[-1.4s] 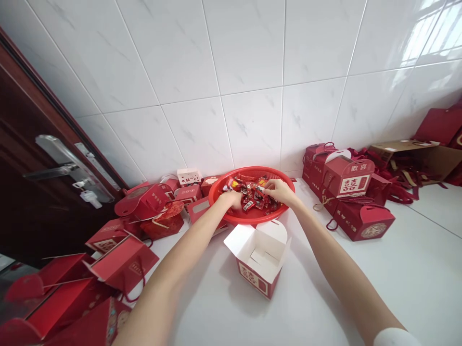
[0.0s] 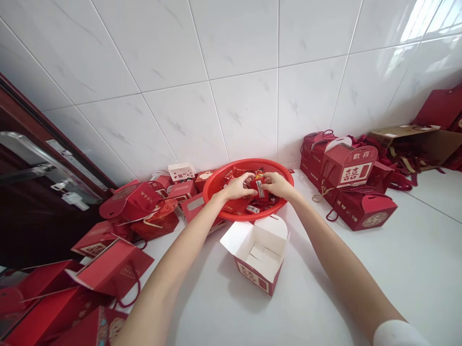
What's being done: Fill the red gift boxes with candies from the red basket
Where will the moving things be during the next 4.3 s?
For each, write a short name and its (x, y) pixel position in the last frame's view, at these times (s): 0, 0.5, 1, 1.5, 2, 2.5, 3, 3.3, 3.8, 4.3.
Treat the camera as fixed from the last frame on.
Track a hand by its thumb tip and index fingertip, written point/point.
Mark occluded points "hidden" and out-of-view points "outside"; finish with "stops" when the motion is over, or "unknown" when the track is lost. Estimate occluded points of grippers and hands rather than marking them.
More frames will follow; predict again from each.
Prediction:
red snack packet with gold emblem: (260, 185) (261, 183) (262, 181) (263, 177) (267, 175) (275, 165) stops
left hand: (256, 194)/(256, 178) (250, 217)/(255, 211) (247, 205)/(242, 202) (239, 221)/(238, 213) (247, 201)/(250, 202) (265, 182)/(262, 182) (251, 190)/(251, 186) (257, 195)/(259, 188) (261, 202)/(265, 193) (261, 186)/(260, 187)
right hand: (262, 187)/(260, 185) (265, 183)/(264, 179) (265, 181)/(266, 178) (266, 182)/(265, 177) (268, 180)/(264, 170) (274, 168)/(280, 163) stops

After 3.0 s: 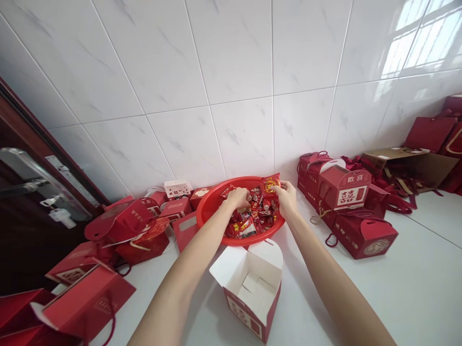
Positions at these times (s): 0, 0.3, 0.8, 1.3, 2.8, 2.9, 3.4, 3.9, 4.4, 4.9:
red gift box with double-happiness label: (252, 293) (252, 293) (252, 293) (252, 293) (252, 293) (252, 293) (252, 293) (252, 293) (251, 302) (250, 310)
red snack packet with gold emblem: (271, 185) (270, 186) (270, 186) (271, 185) (271, 185) (271, 185) (271, 184) (258, 206) (256, 254) (256, 291)
handful of red wrapped candies: hidden hidden hidden hidden (251, 198) (247, 202) (241, 206) (248, 233) (259, 316) (259, 316)
left hand: (247, 210)/(248, 205) (254, 215)/(256, 208) (258, 222)/(262, 212) (257, 206)/(256, 207) (253, 207)/(255, 205) (249, 213)/(255, 209) (241, 220)/(244, 214) (249, 250)/(254, 232) (226, 308)/(228, 268) (224, 315)/(233, 265)
right hand: (271, 187)/(276, 183) (271, 187)/(276, 184) (269, 188)/(274, 184) (270, 187)/(274, 183) (264, 187)/(273, 181) (264, 187)/(273, 181) (264, 187)/(273, 181) (256, 222)/(255, 200) (248, 250)/(247, 250) (254, 268)/(246, 271)

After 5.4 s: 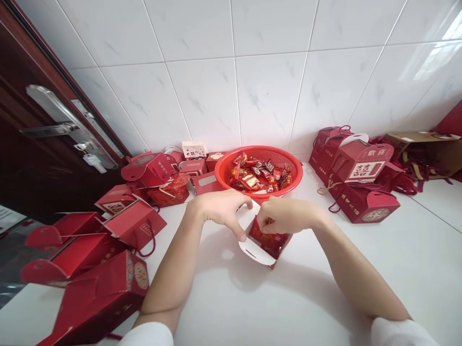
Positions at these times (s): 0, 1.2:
left hand: (245, 241)/(251, 211) (266, 241)/(258, 230)
right hand: (269, 227)/(276, 235) (283, 219)/(281, 213)

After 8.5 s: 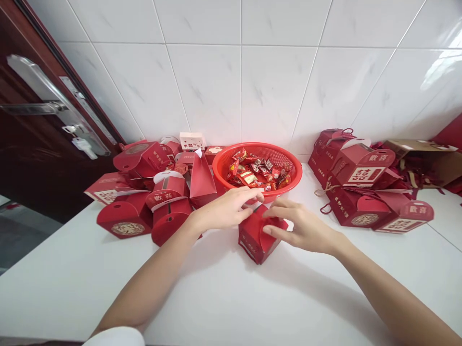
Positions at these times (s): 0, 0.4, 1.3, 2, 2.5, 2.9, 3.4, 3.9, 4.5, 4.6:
small red gift box with cord handle: (261, 235) (260, 234) (260, 238) (266, 238) (267, 242) (268, 251) (264, 231) (267, 229) stops
left hand: (255, 209)/(265, 206) (247, 209)/(248, 215) (261, 211)/(243, 217) (266, 209)/(247, 220) (269, 214)/(245, 221) (266, 240)/(246, 234) (246, 230)/(238, 220) (247, 232)/(229, 230) (254, 200)/(249, 203) (258, 189)/(255, 193)
right hand: (268, 228)/(267, 225) (281, 280)/(290, 268) (274, 247)/(290, 260) (272, 237)/(285, 223) (280, 231)/(287, 233) (292, 230)/(288, 236) (289, 219)/(296, 233) (289, 218)/(289, 214) (296, 187)/(293, 188) (292, 176)/(290, 179)

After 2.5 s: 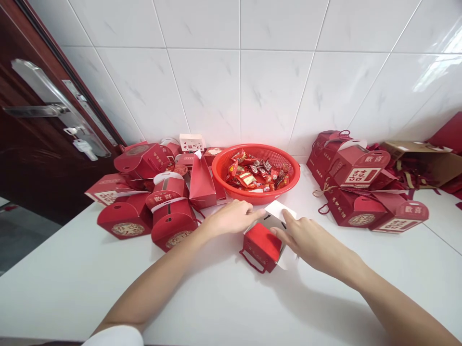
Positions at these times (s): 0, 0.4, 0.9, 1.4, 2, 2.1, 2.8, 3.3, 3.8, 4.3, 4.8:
small red gift box with cord handle: (265, 242) (266, 251) (262, 232) (265, 229) stops
left hand: (267, 214)/(244, 221) (263, 240)/(245, 234) (244, 230)/(237, 220) (245, 232)/(228, 230) (252, 200)/(247, 204) (256, 189)/(253, 194) (253, 195)/(258, 188) (261, 176)/(270, 162) (253, 160)/(253, 146) (264, 176)/(265, 169) unknown
right hand: (278, 230)/(285, 233) (289, 230)/(286, 236) (287, 219)/(294, 233) (286, 218)/(287, 214) (293, 187)/(290, 188) (290, 177)/(288, 180) (273, 161)/(273, 163) (267, 160)/(267, 162) (278, 163)/(275, 159) (275, 157)/(278, 162) (278, 154)/(282, 159)

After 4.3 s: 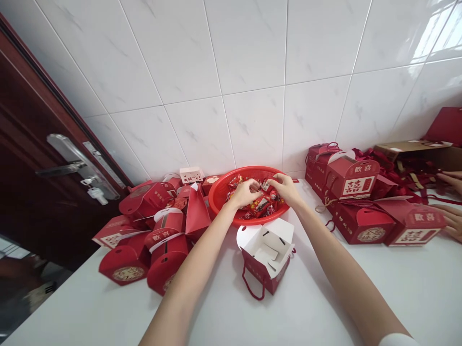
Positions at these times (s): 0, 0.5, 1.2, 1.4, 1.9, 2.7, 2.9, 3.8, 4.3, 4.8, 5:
small bunch of wrapped candies: (268, 185) (275, 183) (276, 180) (275, 181) (272, 183) (272, 182) (273, 182) (274, 182) (278, 178) stops
right hand: (267, 180)/(272, 183) (269, 177)/(275, 181) (272, 172)/(272, 177) (269, 175)/(271, 180) (267, 182)/(270, 182) (269, 182)/(270, 182) (269, 182)/(270, 182) (265, 181)/(269, 182) (271, 175)/(275, 180) (273, 170)/(275, 176) (273, 170)/(276, 176)

